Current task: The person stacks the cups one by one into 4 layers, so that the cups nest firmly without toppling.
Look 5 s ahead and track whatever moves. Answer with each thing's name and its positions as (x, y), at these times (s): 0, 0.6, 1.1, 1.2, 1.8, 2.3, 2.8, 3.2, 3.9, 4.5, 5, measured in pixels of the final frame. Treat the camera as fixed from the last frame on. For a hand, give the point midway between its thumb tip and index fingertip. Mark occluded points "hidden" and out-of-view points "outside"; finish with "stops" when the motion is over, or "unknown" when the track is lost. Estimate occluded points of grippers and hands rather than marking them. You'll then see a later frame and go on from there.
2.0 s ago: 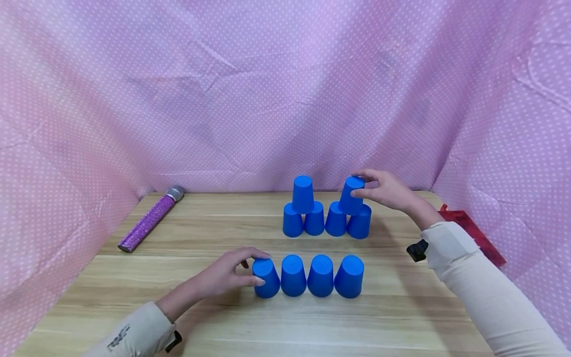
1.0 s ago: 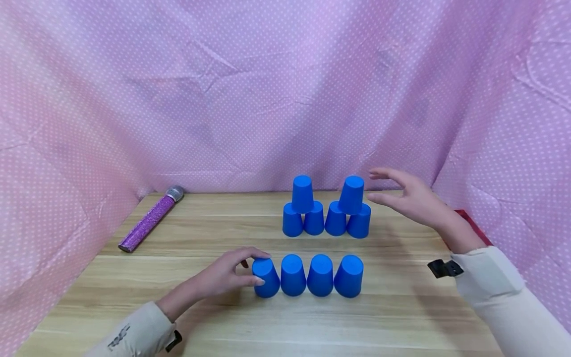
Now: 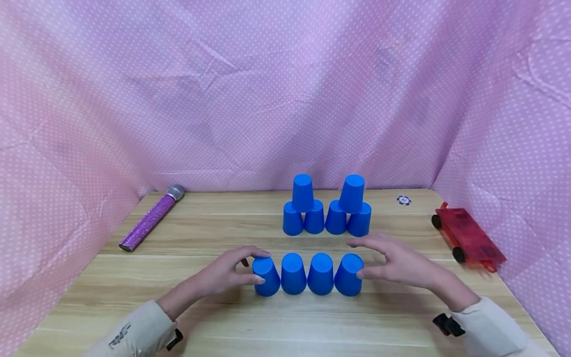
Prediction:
blue plastic cup: (266, 277) (266, 277) (266, 276) (266, 276) (265, 270) (263, 236) (285, 194) (311, 176) (331, 179) (330, 184) (329, 189)
left hand: (264, 270) (263, 269) (264, 269) (264, 269) (261, 261) (258, 227) (279, 183) (308, 163) (333, 165) (334, 171) (334, 178)

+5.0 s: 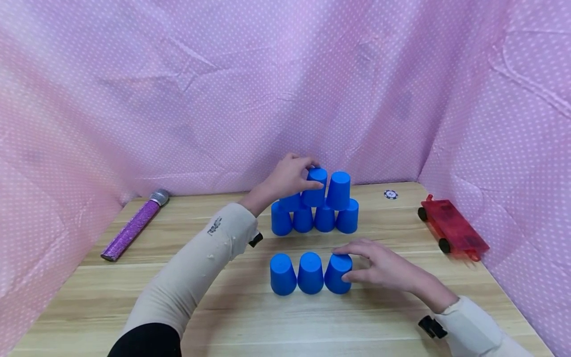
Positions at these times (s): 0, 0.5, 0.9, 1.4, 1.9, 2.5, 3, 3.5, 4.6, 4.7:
left hand: (319, 176) (319, 177) (318, 178) (317, 178) (317, 178) (313, 170) (283, 208) (276, 262) (281, 268) (281, 268)

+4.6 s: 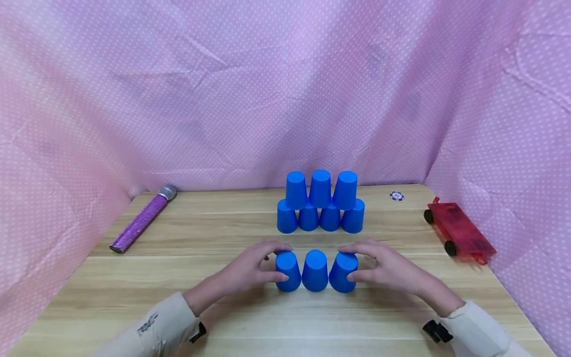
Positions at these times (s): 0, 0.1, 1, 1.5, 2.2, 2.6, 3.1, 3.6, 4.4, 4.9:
blue plastic cup: (344, 272) (344, 272) (347, 268) (347, 255) (353, 223) (353, 184) (341, 158) (334, 158) stops
right hand: (342, 265) (343, 265) (347, 258) (349, 248) (355, 213) (356, 169) (342, 141) (332, 142) stops

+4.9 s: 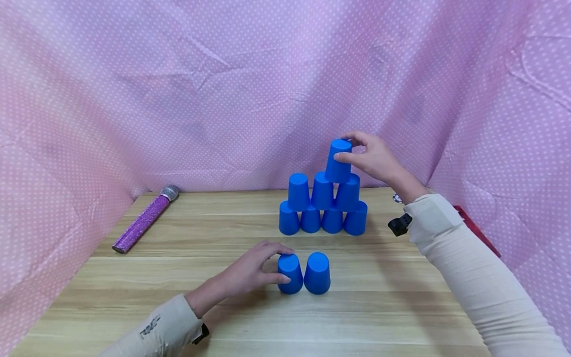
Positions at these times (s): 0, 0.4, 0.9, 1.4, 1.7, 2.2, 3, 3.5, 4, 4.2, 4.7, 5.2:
blue plastic cup: (290, 274) (290, 274) (290, 274) (290, 274) (290, 274) (290, 274) (289, 273) (289, 274) (281, 251) (279, 233) (275, 190) (288, 163)
right hand: (338, 145) (340, 145) (356, 146) (349, 204) (319, 254) (312, 267) stops

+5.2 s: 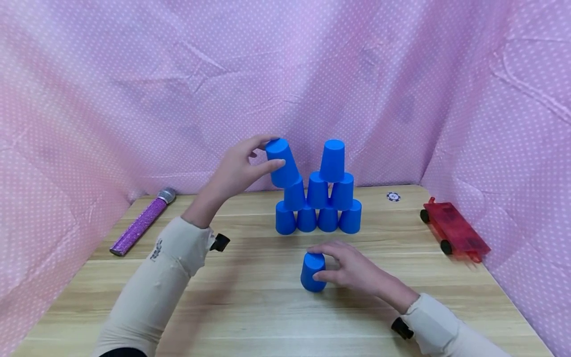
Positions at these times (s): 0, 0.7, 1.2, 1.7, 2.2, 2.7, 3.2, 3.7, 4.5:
blue plastic cup: (283, 163) (300, 158) (303, 160) stops
blue plastic cup: (313, 272) (313, 272) (313, 272) (313, 272) (313, 272) (313, 272) (314, 272) (321, 253) (345, 138)
left hand: (278, 149) (298, 145) (301, 146) (305, 148) (305, 148) (305, 148) (274, 159) (278, 212) (283, 220)

